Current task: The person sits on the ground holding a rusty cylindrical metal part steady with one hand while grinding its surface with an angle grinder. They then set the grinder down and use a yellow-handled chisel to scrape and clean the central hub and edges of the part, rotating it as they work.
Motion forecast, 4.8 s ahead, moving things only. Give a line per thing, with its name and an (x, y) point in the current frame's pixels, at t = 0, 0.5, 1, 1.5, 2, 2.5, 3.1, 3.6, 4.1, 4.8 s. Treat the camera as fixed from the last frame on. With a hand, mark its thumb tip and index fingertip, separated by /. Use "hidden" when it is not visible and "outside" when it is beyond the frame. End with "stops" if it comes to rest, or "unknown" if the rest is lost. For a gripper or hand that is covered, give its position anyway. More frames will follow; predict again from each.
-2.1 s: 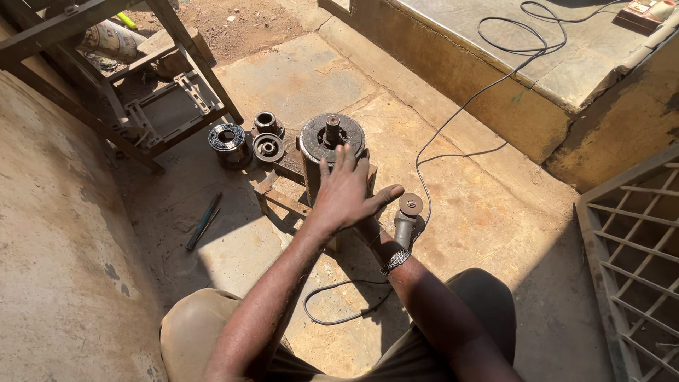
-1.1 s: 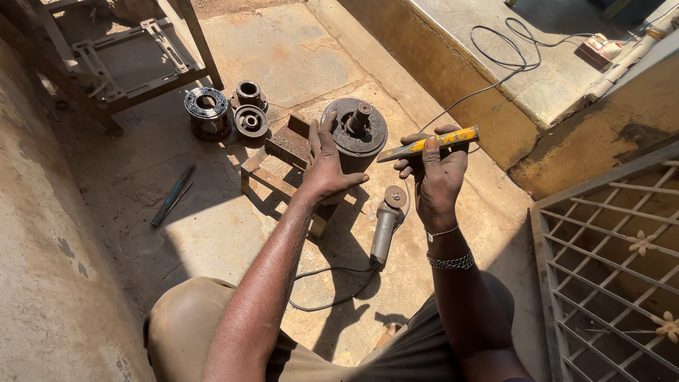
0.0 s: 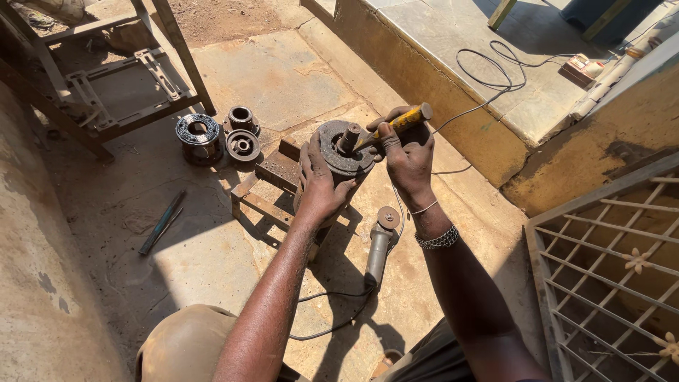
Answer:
yellow-handled chisel: (393, 126) (379, 135) (374, 141) (435, 129) (389, 127) (393, 131) (377, 131) (423, 131) (429, 132) (382, 140)
right hand: (378, 129)/(383, 123) (370, 135)/(376, 129) (370, 141)/(378, 132) (420, 125)/(426, 121) (380, 124)/(385, 123) (394, 123)/(400, 120) (367, 137)/(373, 134) (391, 129)/(397, 127) (394, 135)/(401, 130) (374, 140)/(382, 137)

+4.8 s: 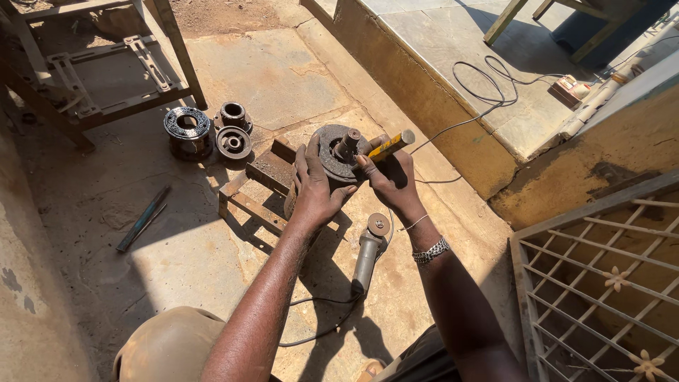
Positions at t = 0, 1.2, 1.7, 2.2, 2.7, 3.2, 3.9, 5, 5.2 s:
yellow-handled chisel: (384, 150) (438, 195) (439, 187) (411, 140) (388, 141) (399, 144) (420, 134) (421, 135) (395, 143)
rusty cylindrical metal part with shaft: (334, 166) (342, 163) (350, 159) (343, 159) stops
left hand: (353, 189)/(313, 136) (355, 186)/(346, 177) (357, 185)/(348, 148) (356, 187)/(345, 152) stops
right hand: (376, 149)/(385, 147) (424, 192)/(417, 200) (433, 185)/(425, 177) (388, 140)/(393, 137) (376, 141)/(383, 135) (389, 137)/(394, 135) (392, 137)/(396, 135) (394, 136)/(397, 134) (378, 145)/(384, 143)

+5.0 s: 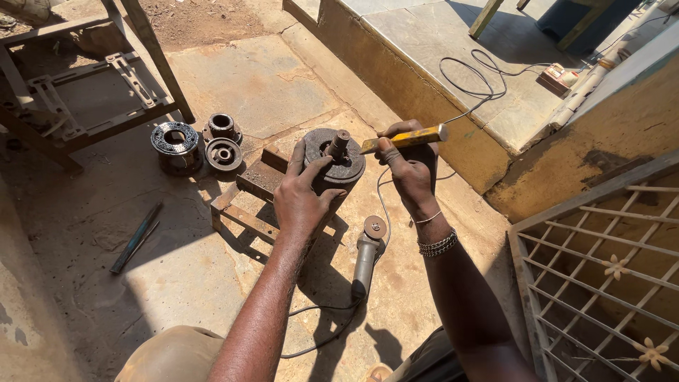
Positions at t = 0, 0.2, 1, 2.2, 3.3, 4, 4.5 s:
yellow-handled chisel: (404, 139) (380, 149) (382, 148) (381, 147) (408, 135) (394, 135) (381, 146)
right hand: (377, 142)/(381, 140) (363, 151)/(369, 149) (374, 147)/(381, 144) (361, 154)/(371, 150) (391, 128)/(393, 126) (380, 136)/(382, 135) (372, 143)/(374, 140)

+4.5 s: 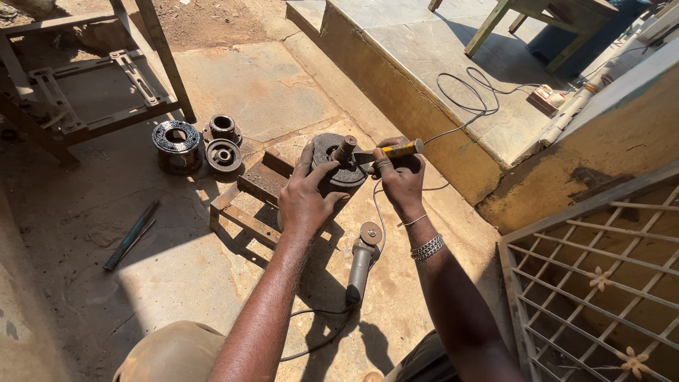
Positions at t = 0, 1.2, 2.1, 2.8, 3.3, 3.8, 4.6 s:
yellow-handled chisel: (389, 153) (410, 153) (421, 157) (384, 162) (405, 175) (408, 170) (401, 148)
right hand: (382, 150)/(383, 147) (394, 150)/(395, 147) (397, 152)/(400, 147) (370, 168)/(375, 165) (382, 170)/(389, 162) (380, 168)/(384, 160) (379, 154)/(388, 145)

